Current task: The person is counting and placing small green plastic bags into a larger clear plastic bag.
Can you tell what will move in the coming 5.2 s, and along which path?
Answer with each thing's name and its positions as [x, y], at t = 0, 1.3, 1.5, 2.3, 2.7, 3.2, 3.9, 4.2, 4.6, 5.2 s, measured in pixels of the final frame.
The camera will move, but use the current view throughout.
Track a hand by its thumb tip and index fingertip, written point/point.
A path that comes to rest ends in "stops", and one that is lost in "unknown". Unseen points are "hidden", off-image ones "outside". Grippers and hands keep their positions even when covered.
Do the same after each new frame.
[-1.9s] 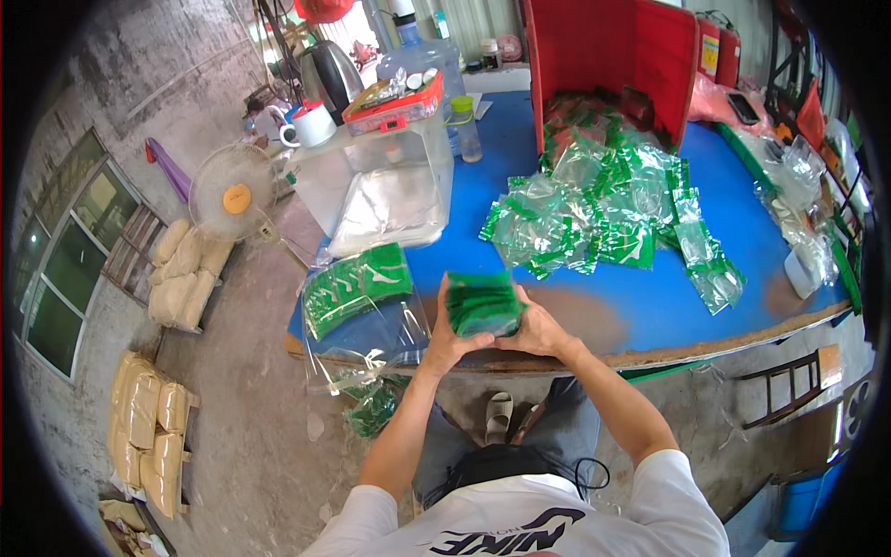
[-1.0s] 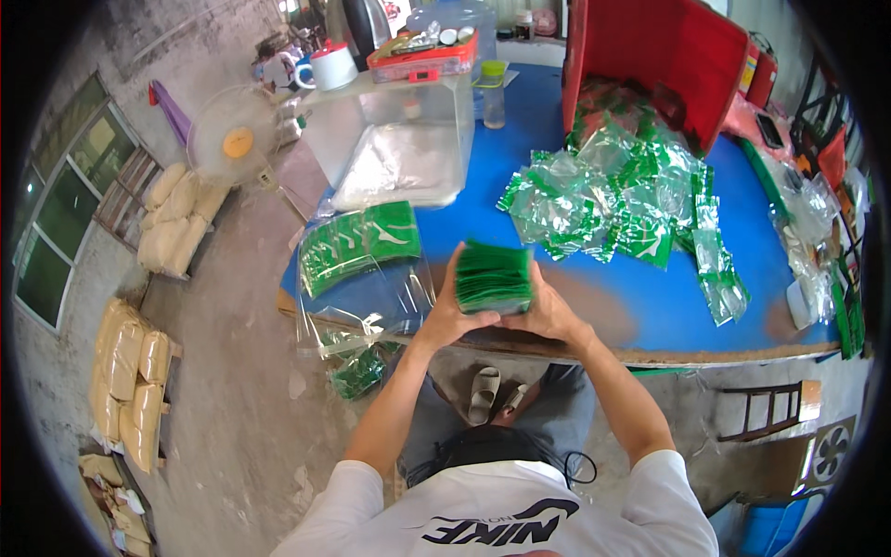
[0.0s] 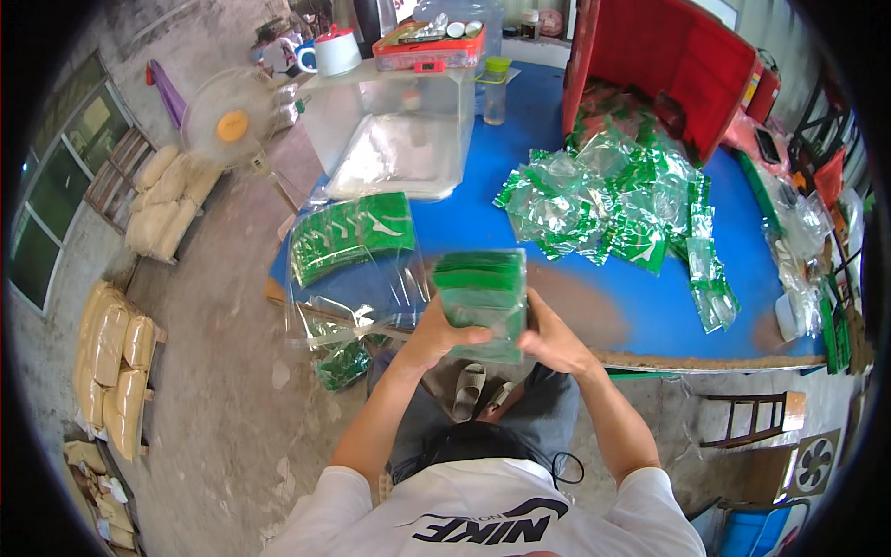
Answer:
stack of small green bags: [482, 302] [516, 346] [499, 351] [507, 347] [511, 344] [473, 328] [434, 319] hidden hidden hidden
large clear plastic bag holding green bags: [356, 262] [356, 262] [356, 262] [356, 262] [359, 256] [384, 280] [431, 295] [418, 286] [426, 281] [428, 283]
left hand: [488, 336]/[486, 289] [490, 341]/[464, 296] [459, 329]/[452, 299] [326, 330]/[346, 293] [348, 295]/[359, 277] [431, 287]/[432, 281] [469, 263]/[468, 256] [474, 253]/[471, 250] [410, 230]/[395, 213] [384, 246]/[389, 234]
right hand: [526, 327]/[510, 290] [515, 355]/[516, 308] [490, 374]/[497, 321] unknown

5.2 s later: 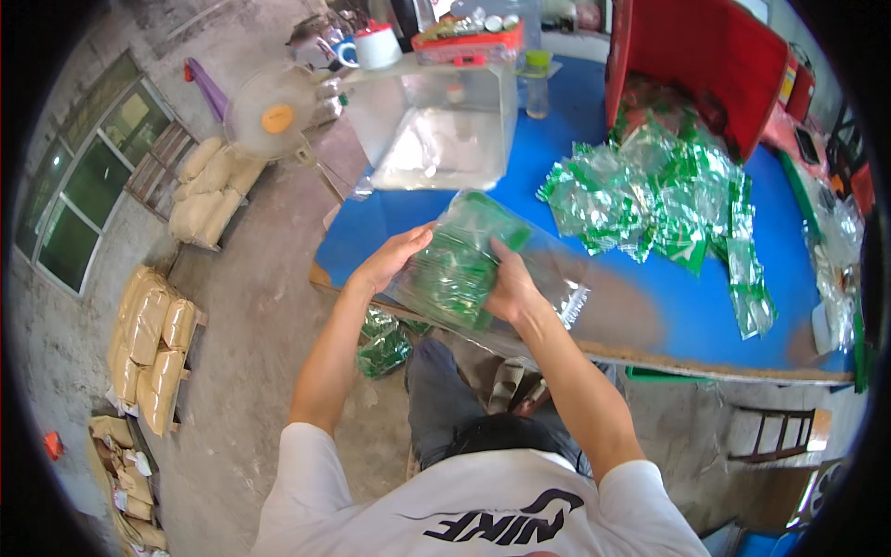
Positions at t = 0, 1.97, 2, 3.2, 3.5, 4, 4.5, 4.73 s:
large clear plastic bag holding green bags: [471, 272] [492, 287] [489, 285] [402, 254] stops
stack of small green bags: hidden hidden hidden [498, 311] [496, 334] [500, 337] [497, 327] [477, 329]
left hand: [427, 233]/[433, 222] [500, 303]/[502, 256] [495, 302]/[499, 255] [495, 332]/[501, 328] [494, 354]/[498, 346] [491, 358]/[494, 344] [499, 354]/[497, 339] [490, 354]/[487, 340]
right hand: [491, 240]/[461, 243] [590, 196]/[614, 173] [589, 196]/[616, 172] [551, 263]/[570, 246] [530, 344]/[531, 332] [545, 363]/[539, 344] [545, 328]/[533, 309] [531, 284]/[537, 266]

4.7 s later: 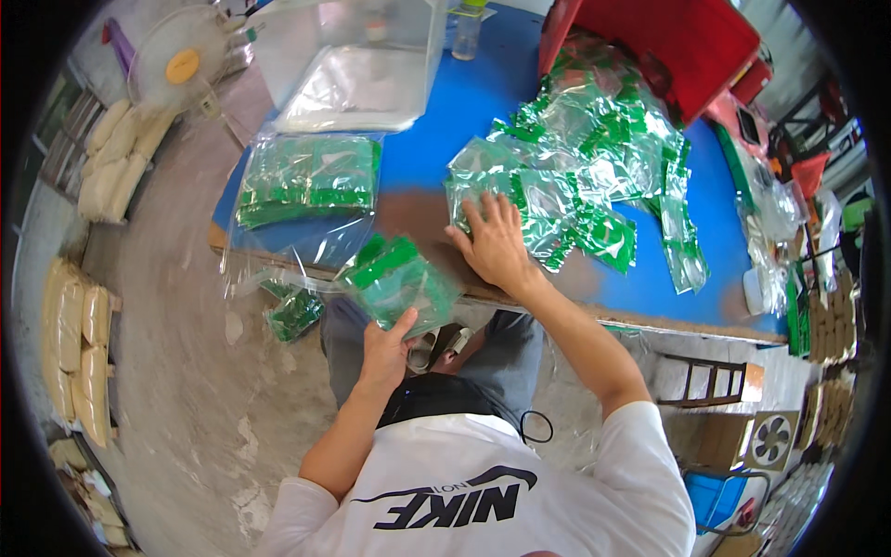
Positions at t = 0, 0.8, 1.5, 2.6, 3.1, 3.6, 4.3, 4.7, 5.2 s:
stack of small green bags: [398, 285] [419, 293] [420, 301] [407, 291] [410, 287] [396, 293] [413, 291] [428, 284] [410, 289]
left hand: [414, 314]/[409, 297] [417, 327]/[418, 305] [422, 328]/[425, 305] [403, 329]/[402, 297] [407, 330]/[406, 300] [393, 334]/[390, 301] [408, 332]/[410, 301] [421, 324]/[421, 296] [408, 328]/[408, 299]
right hand: [459, 235]/[465, 216] [485, 258]/[502, 226] [480, 307]/[488, 274] [466, 300]/[457, 289] [469, 221]/[481, 217] [453, 259]/[459, 248] [515, 209]/[541, 212] [495, 170]/[508, 162] [522, 183]/[550, 170]

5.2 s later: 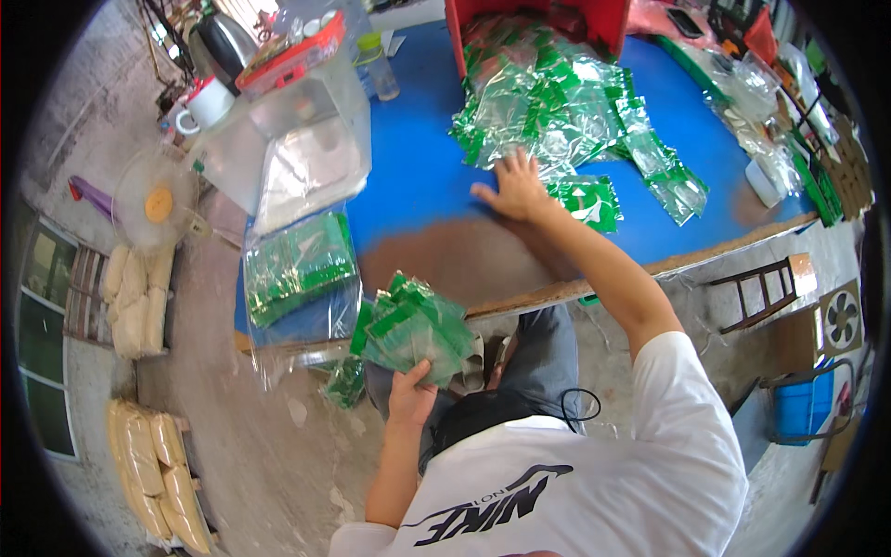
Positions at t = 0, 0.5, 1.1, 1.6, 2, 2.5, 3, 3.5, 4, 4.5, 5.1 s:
stack of small green bags: [414, 329] [416, 323] [421, 328] [426, 342] [432, 326] [425, 338] [416, 337] [424, 337] [422, 334] [404, 345] [394, 350]
small green plastic bag: [585, 203] [585, 203] [589, 207] [524, 279] [604, 301] hidden hidden hidden hidden hidden hidden
small green plastic bag: hidden hidden [569, 209] [569, 209] [569, 209] [542, 213] [476, 262] [514, 234] [441, 338] hidden hidden
left hand: [424, 364]/[417, 337] [423, 363]/[423, 336] [422, 364]/[422, 338] [411, 377]/[430, 354] [412, 359]/[430, 342] [427, 374]/[427, 346] [424, 370]/[418, 341] [425, 374]/[425, 348] [429, 361]/[428, 335] [410, 381]/[404, 354] [403, 382]/[392, 354]
right hand: [472, 189]/[495, 163] [477, 198]/[497, 176] [537, 207]/[571, 195] [530, 270]/[523, 261] [616, 293]/[610, 295] [507, 261]/[529, 231] [469, 285]/[474, 285] [507, 305]/[511, 247] [476, 342]/[442, 345] [485, 237]/[471, 211] [451, 344]/[438, 326]

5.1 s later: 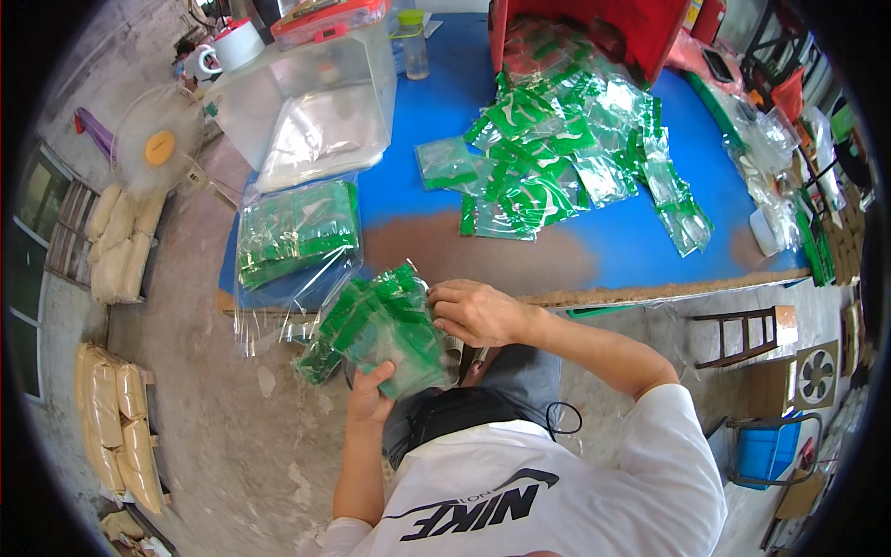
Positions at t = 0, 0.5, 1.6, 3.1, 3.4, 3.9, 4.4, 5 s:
stack of small green bags: [386, 331] [402, 333] [417, 338] [400, 335] [397, 329] [440, 242] stops
small green plastic bag: [445, 163] [445, 163] [445, 163] [428, 209] [427, 293] hidden hidden hidden
small green plastic bag: [497, 217] [456, 261] [458, 295] hidden hidden hidden hidden hidden
left hand: [391, 365]/[382, 335] [389, 369]/[403, 344] [401, 374]/[429, 343] [397, 371]/[396, 342] [399, 366]/[397, 339] [450, 276]/[426, 223] [446, 268]/[400, 201] [452, 280]/[400, 210]
right hand: [446, 333]/[435, 314] [450, 292]/[435, 270] [460, 314]/[453, 304] [427, 245]/[438, 233] [441, 271]/[435, 285] [458, 280]/[475, 190] [450, 281]/[460, 208] [452, 290]/[456, 216]

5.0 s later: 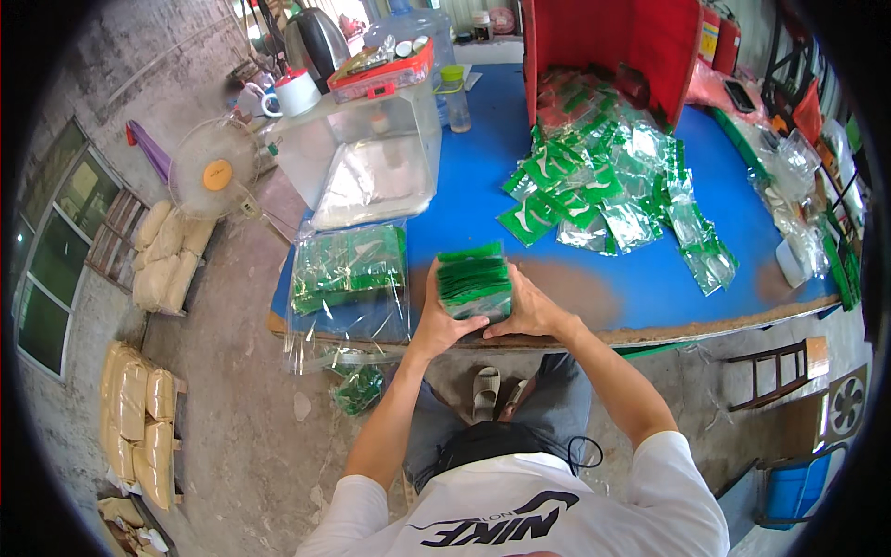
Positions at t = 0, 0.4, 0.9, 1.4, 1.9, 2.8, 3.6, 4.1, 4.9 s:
large clear plastic bag holding green bags: [348, 287] [348, 287] [348, 287] [348, 287] [348, 287] [374, 283] [383, 290] [388, 290] [423, 287]
stack of small green bags: [473, 284] [475, 281] [479, 337] [484, 337] [513, 275] [459, 306] [407, 262] hidden hidden
left hand: [487, 319]/[442, 253] [489, 323]/[470, 276] [456, 373]/[461, 317] [450, 321]/[462, 320] [328, 339]/[319, 306] [402, 282]/[398, 280] [437, 284]/[431, 280] [335, 267]/[346, 253] [372, 275]/[373, 248]
right hand: [487, 328]/[492, 261] [488, 327]/[497, 273] [503, 329]/[460, 352] [495, 356]/[512, 277] [513, 302]/[550, 254] [464, 302]/[462, 285] [385, 269]/[413, 261] [386, 252]/[410, 258] [416, 282]/[452, 241]

